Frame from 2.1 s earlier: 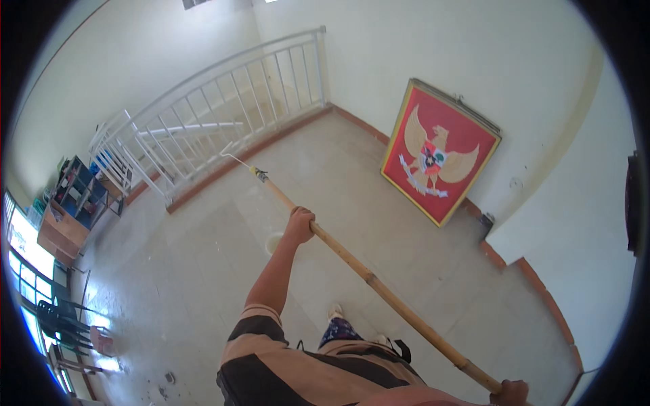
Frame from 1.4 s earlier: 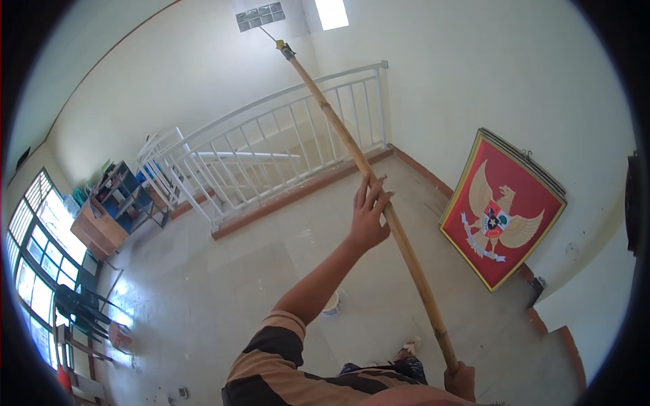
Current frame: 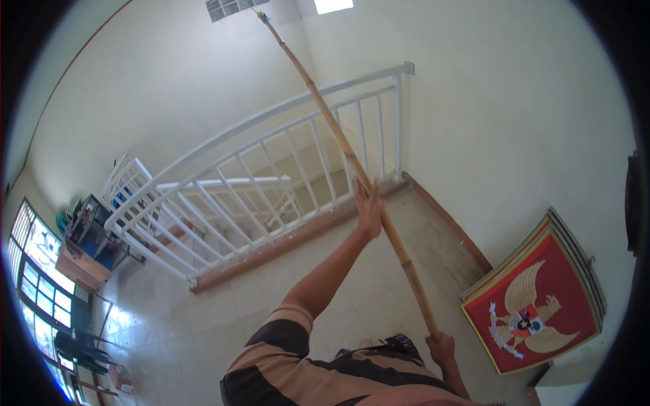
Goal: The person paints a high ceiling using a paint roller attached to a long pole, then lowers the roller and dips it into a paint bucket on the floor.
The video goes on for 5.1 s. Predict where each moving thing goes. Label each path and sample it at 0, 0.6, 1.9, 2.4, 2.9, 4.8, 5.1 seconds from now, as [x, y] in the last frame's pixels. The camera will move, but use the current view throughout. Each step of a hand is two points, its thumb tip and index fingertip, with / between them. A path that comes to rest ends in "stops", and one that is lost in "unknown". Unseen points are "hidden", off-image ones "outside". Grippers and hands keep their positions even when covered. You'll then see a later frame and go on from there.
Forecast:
paint roller on long bamboo pole: [350, 155] [350, 88] [316, 45] [319, 41] [320, 40] [324, 54] [324, 54]
left hand: [378, 198]/[361, 178] [378, 126]/[375, 125] [333, 57]/[331, 58] [336, 53]/[333, 54] [336, 51]/[333, 52] [342, 68]/[339, 68] [341, 67]/[338, 67]
right hand: [427, 339]/[433, 341] [422, 207]/[431, 210] [360, 98]/[362, 102] [363, 92]/[364, 96] [364, 88]/[366, 92] [370, 94]/[373, 99] [368, 92]/[371, 97]

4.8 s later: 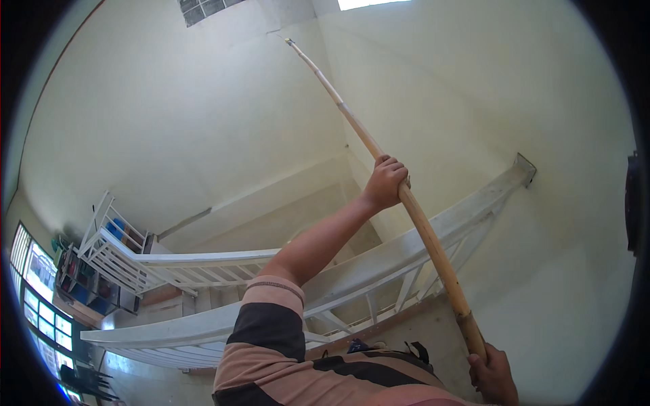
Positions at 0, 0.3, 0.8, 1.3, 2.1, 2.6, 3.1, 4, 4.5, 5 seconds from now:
paint roller on long bamboo pole: [370, 144] [371, 146] [362, 116] [348, 100] [357, 138] [361, 156] [360, 121] [365, 104] [376, 109] [383, 89]
left hand: [408, 180]/[403, 180] [407, 180]/[401, 180] [396, 149]/[389, 151] [381, 136]/[375, 134] [392, 168]/[385, 169] [396, 189]/[390, 190] [398, 155]/[390, 157] [399, 134]/[393, 136] [411, 141]/[403, 144] [415, 118]/[408, 120]
right hand: [473, 351]/[472, 355] [469, 353]/[471, 358] [462, 327]/[463, 337] [447, 313]/[450, 315] [456, 338]/[459, 345] [460, 355]/[465, 363] [464, 343]/[467, 351] [472, 313]/[472, 317] [477, 325]/[477, 330] [487, 300]/[487, 304]

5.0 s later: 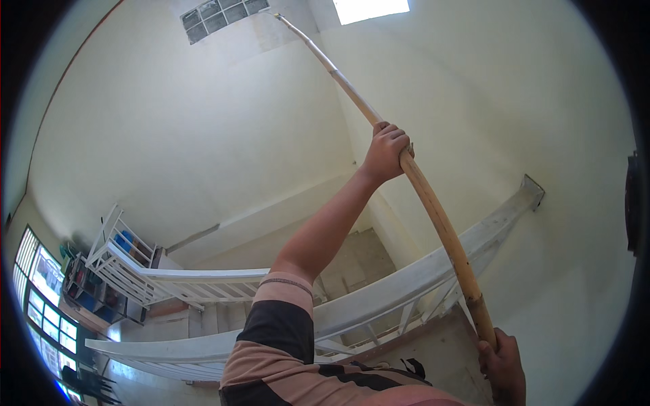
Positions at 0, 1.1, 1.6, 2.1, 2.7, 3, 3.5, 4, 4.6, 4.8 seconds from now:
paint roller on long bamboo pole: [372, 117] [370, 139] [332, 140] [313, 141] [312, 139] [318, 149] [328, 177] [335, 194] [328, 168] [323, 151]
left hand: [410, 146]/[402, 149] [406, 171]/[399, 174] [375, 170]/[366, 173] [358, 170]/[349, 174] [358, 165]/[349, 168] [362, 175]/[354, 178] [370, 207]/[362, 208] [379, 224]/[371, 227] [376, 199]/[366, 203] [369, 181]/[361, 184]
right hand: [479, 343]/[480, 346] [471, 355]/[472, 360] [443, 360]/[446, 364] [420, 367]/[423, 372] [417, 364]/[420, 364] [420, 369]/[423, 368] [426, 388]/[431, 390] [437, 401]/[442, 405] [434, 393]/[443, 399] [432, 377]/[439, 384]

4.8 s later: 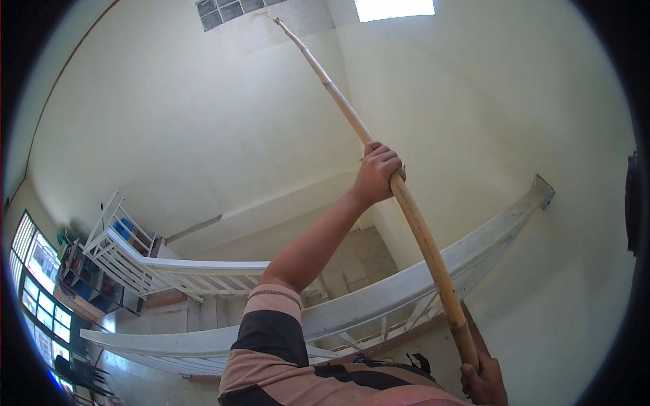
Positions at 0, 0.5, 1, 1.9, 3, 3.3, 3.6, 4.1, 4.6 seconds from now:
paint roller on long bamboo pole: [364, 134] [361, 126] [372, 167] [376, 182] [369, 117] [374, 134] [384, 164] [389, 180] [382, 144]
left hand: [402, 169]/[394, 171] [396, 157]/[390, 158] [408, 200]/[401, 201] [408, 218]/[402, 217] [404, 150]/[396, 152] [409, 167]/[402, 167] [417, 199]/[410, 199] [421, 213]/[415, 214] [415, 180]/[407, 180]
right hand: [463, 362]/[468, 370] [461, 346]/[460, 346] [467, 373]/[471, 380] [462, 388]/[470, 380] [468, 341]/[466, 341] [471, 347]/[473, 351] [477, 369]/[481, 377] [476, 378]/[478, 372] [470, 361]/[471, 369]

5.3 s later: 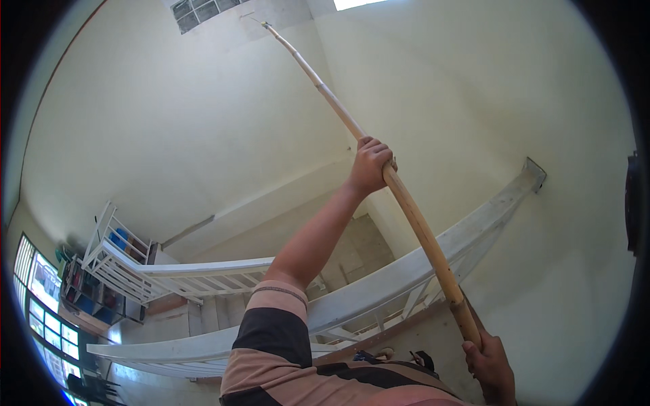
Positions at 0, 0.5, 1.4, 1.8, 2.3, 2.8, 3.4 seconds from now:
paint roller on long bamboo pole: [355, 130] [368, 171] [304, 146] [284, 139] [291, 164] [281, 146] [289, 147]
left hand: [393, 163]/[386, 163] [402, 203]/[396, 203] [349, 177]/[341, 179] [331, 170]/[323, 170] [336, 193]/[328, 195] [328, 177]/[320, 178] [333, 175]/[326, 178]
right hand: [465, 346]/[466, 347] [471, 368]/[473, 376] [419, 375]/[423, 379] [388, 369]/[388, 371] [385, 381]/[392, 382] [381, 375]/[388, 375] [387, 366]/[396, 368]

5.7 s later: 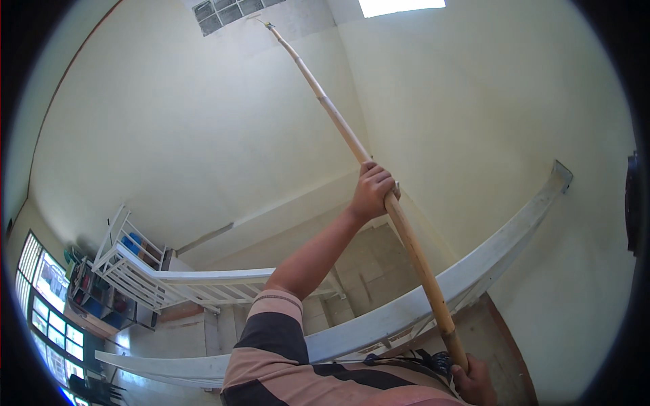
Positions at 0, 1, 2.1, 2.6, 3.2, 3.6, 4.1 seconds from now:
paint roller on long bamboo pole: [360, 151] [365, 167] [371, 153] [372, 190] [426, 272] [471, 338] outside
left hand: [397, 188]/[390, 190] [406, 206]/[398, 209] [411, 189]/[404, 191] [407, 220]/[401, 218] [402, 219]/[405, 215] [461, 286]/[471, 286] outside
right hand: [455, 363]/[453, 365] [456, 372]/[460, 375] [473, 375]/[475, 377] [466, 391]/[467, 397] outside outside unknown

